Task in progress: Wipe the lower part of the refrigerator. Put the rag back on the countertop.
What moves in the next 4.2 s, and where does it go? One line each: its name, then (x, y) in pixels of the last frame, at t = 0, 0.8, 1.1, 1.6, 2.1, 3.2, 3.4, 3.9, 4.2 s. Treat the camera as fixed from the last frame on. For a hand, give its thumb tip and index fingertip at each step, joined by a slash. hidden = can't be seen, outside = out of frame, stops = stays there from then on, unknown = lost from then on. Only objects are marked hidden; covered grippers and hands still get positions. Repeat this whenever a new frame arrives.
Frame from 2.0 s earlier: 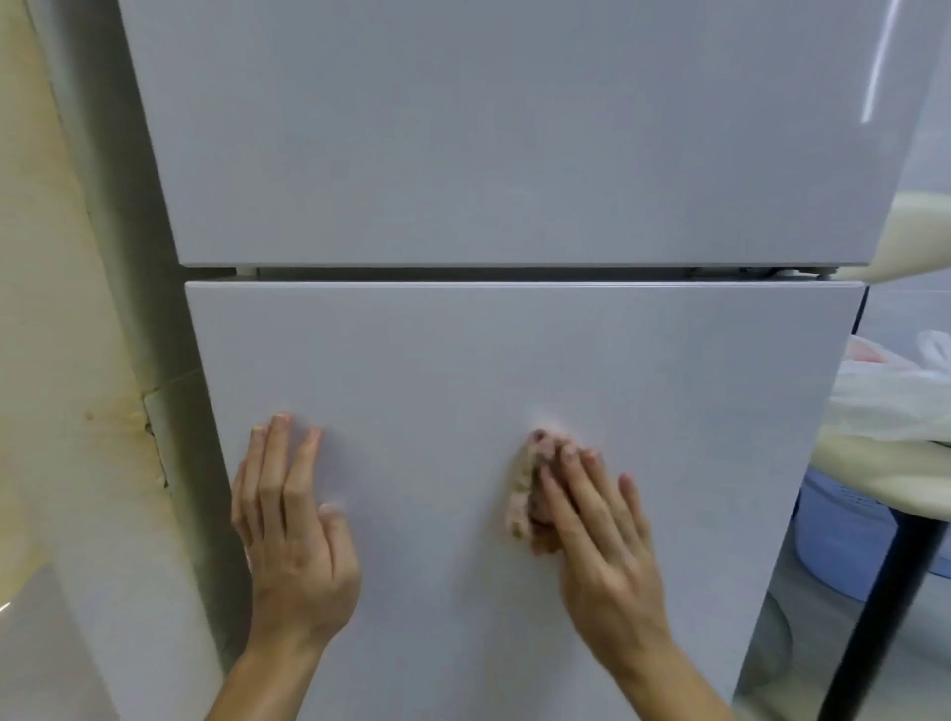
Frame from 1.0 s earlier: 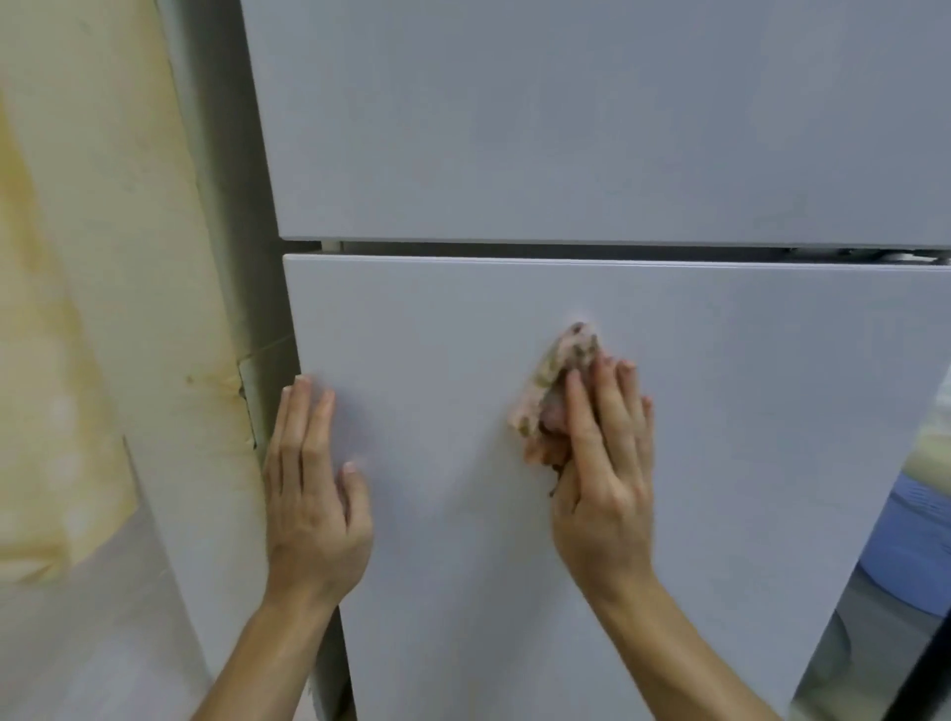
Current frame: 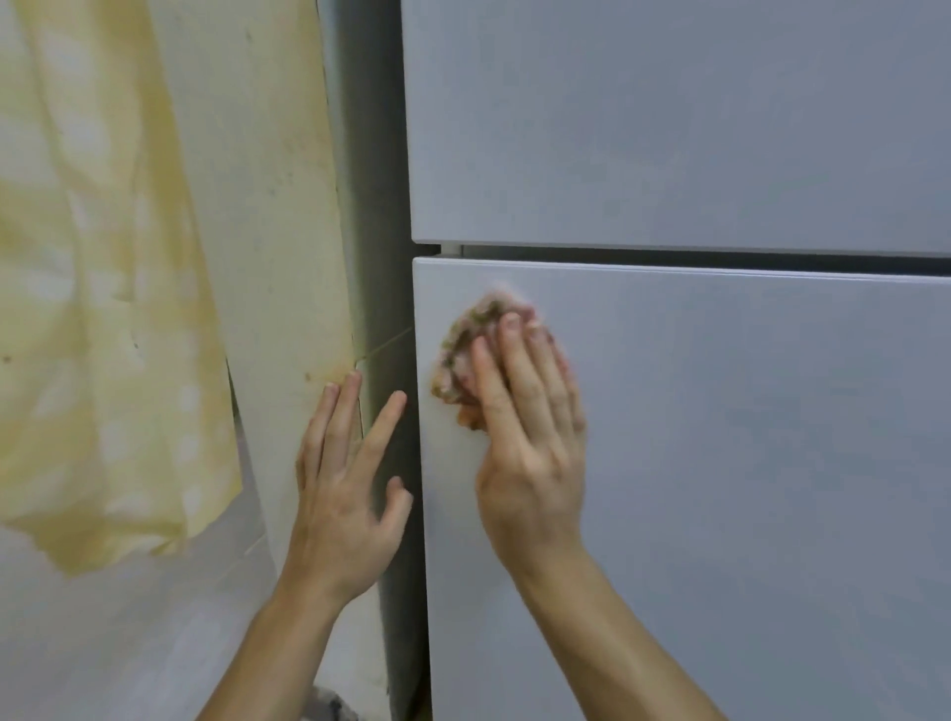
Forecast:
pink leaf-patterned rag: (478, 354) (528, 554) outside hidden hidden hidden hidden hidden hidden
left hand: (392, 475)/(393, 386) (499, 518)/(507, 479) (628, 716)/outside unknown
right hand: (521, 395)/(500, 336) (561, 515)/(520, 501) (677, 706)/outside unknown

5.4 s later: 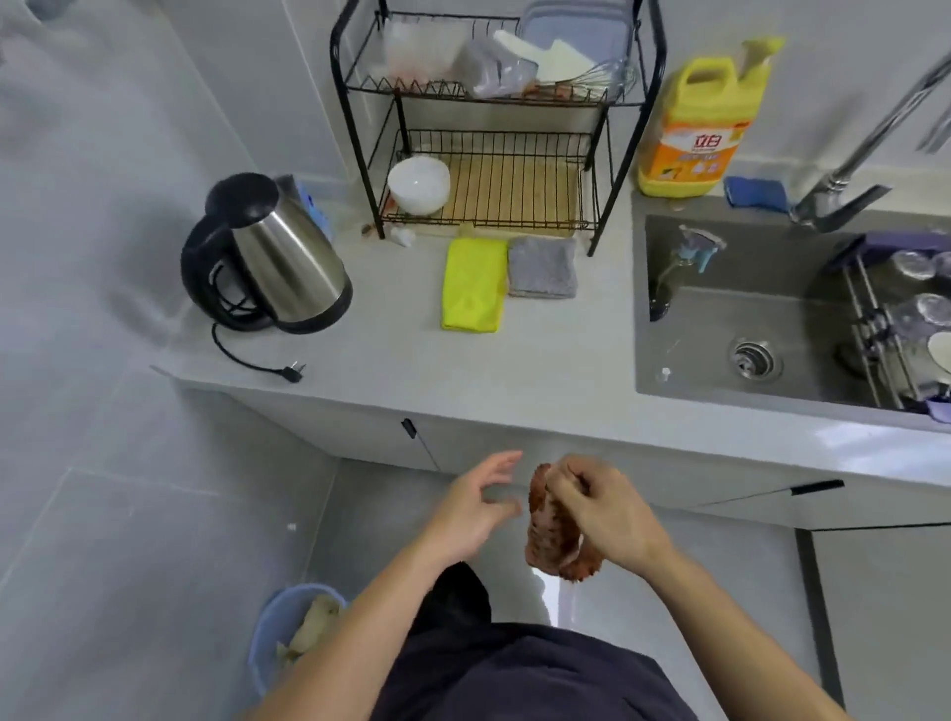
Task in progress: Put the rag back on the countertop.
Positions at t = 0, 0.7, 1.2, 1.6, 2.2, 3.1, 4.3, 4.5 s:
pink leaf-patterned rag: (557, 528) (523, 370) (547, 215) (540, 299) (547, 355) (548, 379) (511, 369) (508, 375)
left hand: (516, 505)/(520, 466) (460, 340)/(465, 347) (470, 182)/(455, 201) (452, 334)/(467, 327) (474, 322)/(487, 314) (475, 395)/(461, 388) (481, 393)/(492, 367) (464, 391)/(465, 370)
right hand: (552, 474)/(571, 508) (584, 313)/(579, 322) (657, 186)/(659, 185) (626, 339)/(623, 339) (630, 350)/(621, 354) (629, 419)/(633, 417) (518, 407)/(520, 405) (536, 406)/(539, 403)

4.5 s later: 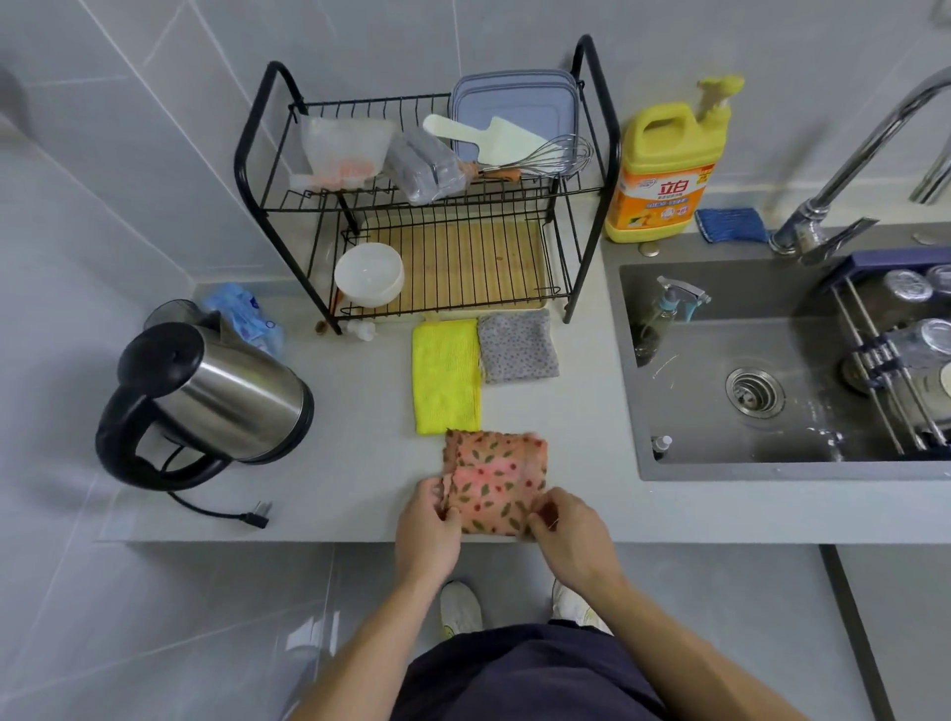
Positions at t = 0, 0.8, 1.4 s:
pink leaf-patterned rag: (495, 482) (540, 491) (521, 418)
left hand: (449, 507)/(448, 480) (516, 462)/(530, 451) (499, 465)/(505, 437)
right hand: (531, 517)/(533, 514) (565, 467)/(554, 454) (555, 462)/(554, 448)

